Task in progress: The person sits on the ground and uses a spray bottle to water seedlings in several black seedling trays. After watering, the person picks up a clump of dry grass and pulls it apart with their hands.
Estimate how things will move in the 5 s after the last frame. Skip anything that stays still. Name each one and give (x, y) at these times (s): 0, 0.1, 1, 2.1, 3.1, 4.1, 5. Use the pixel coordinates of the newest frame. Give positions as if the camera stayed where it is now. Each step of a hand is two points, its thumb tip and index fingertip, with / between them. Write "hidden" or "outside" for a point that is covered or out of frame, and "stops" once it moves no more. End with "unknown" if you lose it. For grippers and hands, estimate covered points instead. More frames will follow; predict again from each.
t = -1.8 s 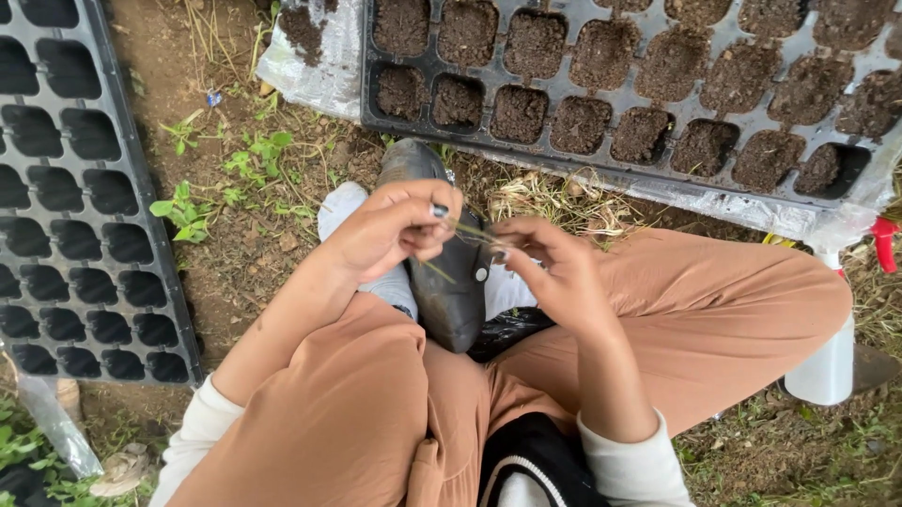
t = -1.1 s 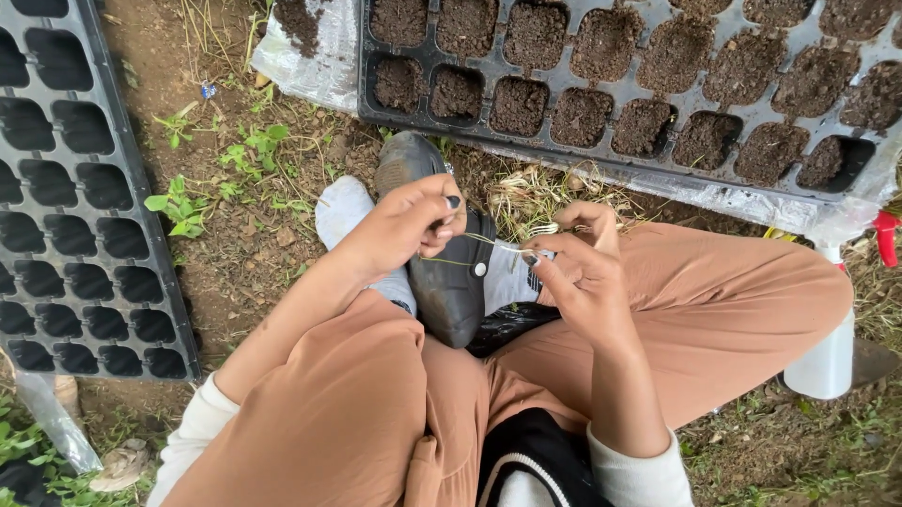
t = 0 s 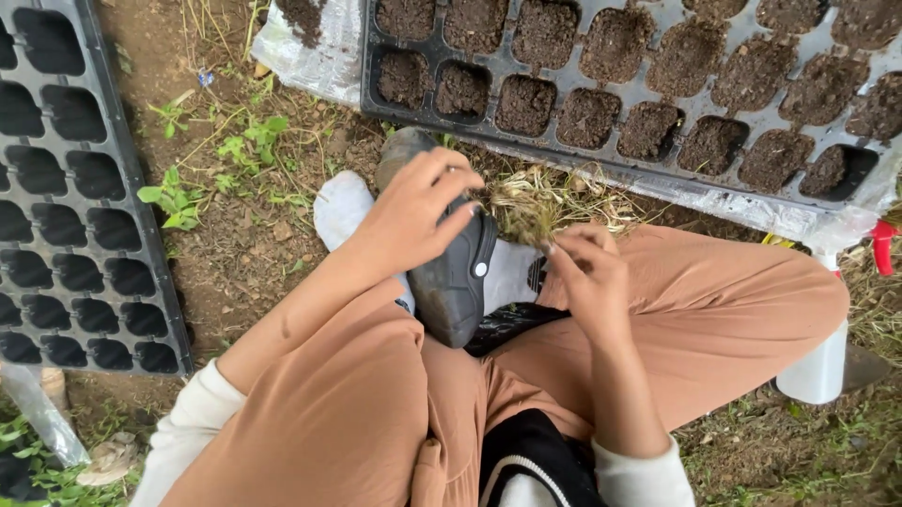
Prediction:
bunch of small sprouted bulbs: hidden hidden (518, 242) (539, 260) (493, 181) (506, 240) (462, 206)
tangled clump of dry grass: (528, 215) (548, 244) (615, 282) (582, 286) (570, 208) stops
left hand: (469, 204)/(484, 184) (497, 234)/(526, 196) (520, 253)/(540, 236) (525, 270)/(537, 220) (479, 191)/(484, 124) (501, 238)/(507, 230) (473, 211)/(491, 207)
right hand: (547, 249)/(548, 245) (562, 272)/(560, 267) (661, 295)/(651, 288) (569, 262)/(571, 267) (514, 217)/(516, 206) (527, 271)/(529, 262) (525, 223)/(520, 218)

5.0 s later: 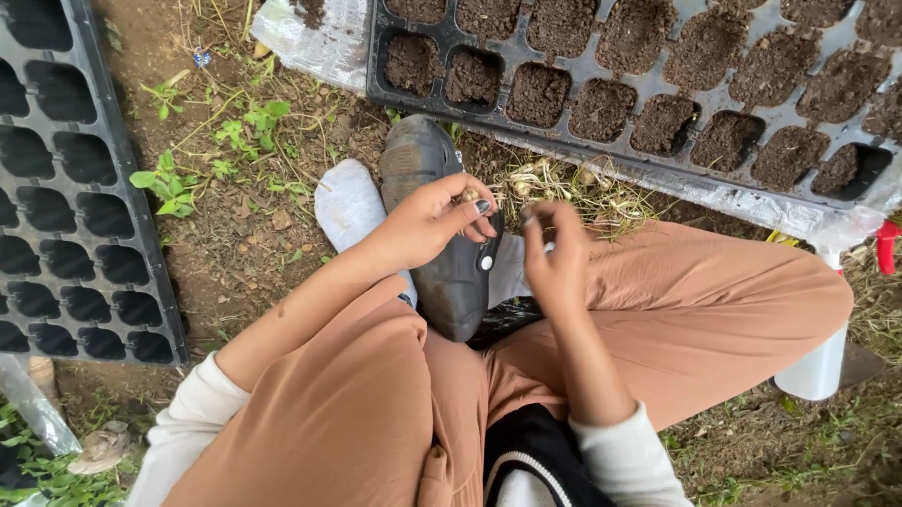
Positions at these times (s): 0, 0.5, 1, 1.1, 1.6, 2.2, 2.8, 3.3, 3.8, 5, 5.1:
bunch of small sprouted bulbs: (469, 199) (474, 197) (500, 232) (496, 232) (445, 186) (481, 216) (496, 250) (489, 237) (484, 224) (501, 200) (502, 216)
left hand: (481, 204)/(499, 201) (483, 211)/(503, 199) (520, 245)/(536, 233) (520, 244)/(535, 235) (473, 179)/(474, 201) (508, 234)/(513, 211) (524, 276)/(521, 267) (504, 243)/(505, 255) (499, 248)/(509, 233) (503, 204)/(494, 231) (506, 219)/(504, 236)
right hand: (532, 217)/(527, 212) (541, 210)/(541, 204) (541, 256)/(551, 249) (533, 256)/(542, 248) (539, 203)/(534, 187) (558, 241)/(562, 232) (531, 270)/(536, 262) (573, 191)/(573, 186) (547, 205)/(556, 188) (553, 222)/(554, 214) (560, 237)/(555, 229)

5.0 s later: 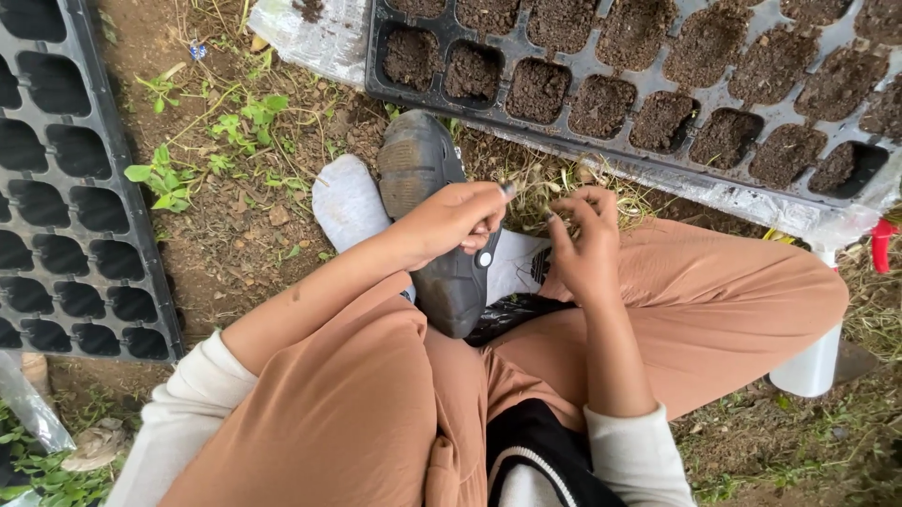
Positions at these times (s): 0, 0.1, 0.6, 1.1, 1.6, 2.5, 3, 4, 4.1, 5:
bunch of small sprouted bulbs: (502, 194) (502, 211) (493, 218) (494, 209) (492, 204) (489, 234) (485, 234) (486, 226) (487, 228) (477, 219)
left hand: (504, 199)/(495, 225) (507, 213)/(505, 230) (520, 227)/(527, 226) (518, 214)/(526, 213) (511, 207)/(519, 206) (519, 250)/(509, 253) (513, 226)/(509, 232) (513, 233)/(514, 241) (515, 226)/(517, 233) (500, 185)/(507, 200)
right hand: (553, 217)/(554, 209) (559, 232)/(555, 224) (543, 255)/(545, 246) (532, 242)/(542, 223) (603, 259)/(601, 248) (601, 224)/(629, 196) (612, 232)/(607, 219) (640, 288)/(639, 265) (598, 286)/(601, 259) (538, 200)/(533, 184)

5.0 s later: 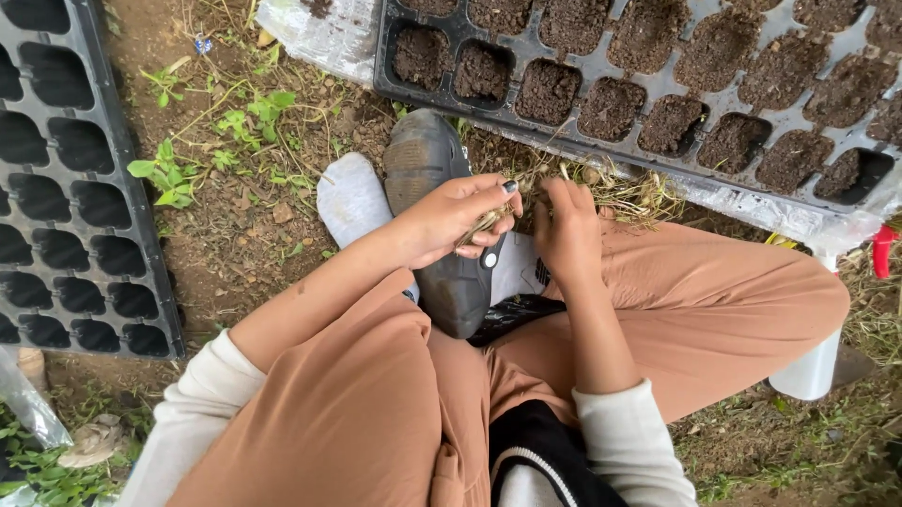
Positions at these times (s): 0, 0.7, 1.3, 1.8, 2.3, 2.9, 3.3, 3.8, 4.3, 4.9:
bunch of small sprouted bulbs: (485, 223) (487, 212) (497, 210) (489, 194) (489, 200) (491, 200) (492, 196) (486, 217) (495, 228) (491, 221)
left hand: (509, 189)/(516, 204) (504, 177)/(510, 203) (520, 223)/(522, 217) (510, 195)/(509, 199) (515, 196)/(514, 198) (518, 197)/(515, 202) (525, 201)/(522, 191) (514, 197)/(514, 204) (521, 215)/(525, 226) (518, 215)/(523, 220)
right hand: (544, 203)/(540, 188) (557, 211)/(560, 207) (517, 261)/(519, 249) (566, 200)/(575, 188) (580, 241)/(585, 234) (542, 264)/(545, 256) (514, 225)/(517, 217) (531, 269)/(536, 260) (537, 227)/(546, 218) (627, 210)/(634, 205)

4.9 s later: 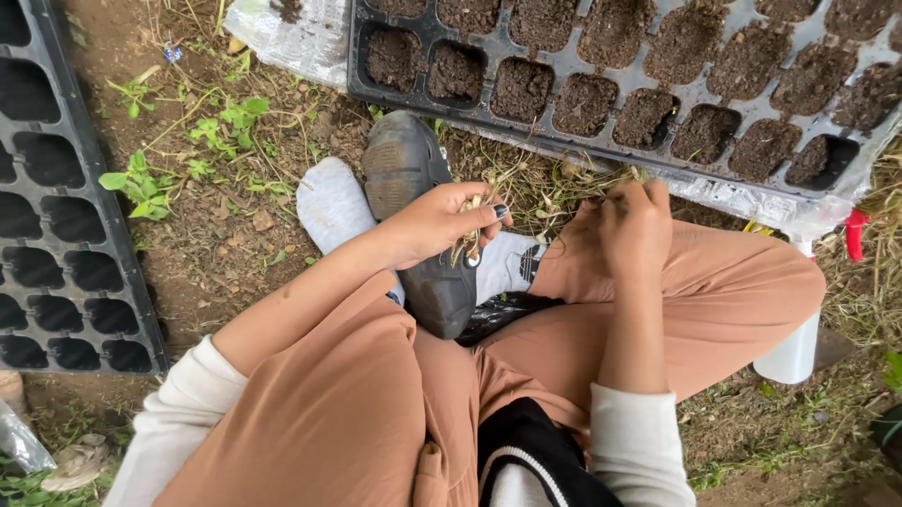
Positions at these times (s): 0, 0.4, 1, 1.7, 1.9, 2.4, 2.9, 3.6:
bunch of small sprouted bulbs: (474, 218) (476, 217) (494, 238) (480, 231) (476, 239) (481, 228) stops
tangled clump of dry grass: (575, 184) (598, 197) (576, 190) stops
left hand: (500, 211)/(506, 215) (504, 218)/(506, 215) (517, 256)/(520, 244) (510, 242)/(522, 238) (505, 255)/(513, 247) (505, 236)/(511, 231) (505, 234)/(509, 229) (504, 230)/(499, 233)
right hand: (609, 203)/(616, 197) (621, 253)/(629, 247) (638, 241)/(647, 237) (542, 259)/(535, 254) (537, 237)/(527, 231) (580, 222)/(577, 211) (615, 196)/(625, 187) (711, 275)/(736, 261)

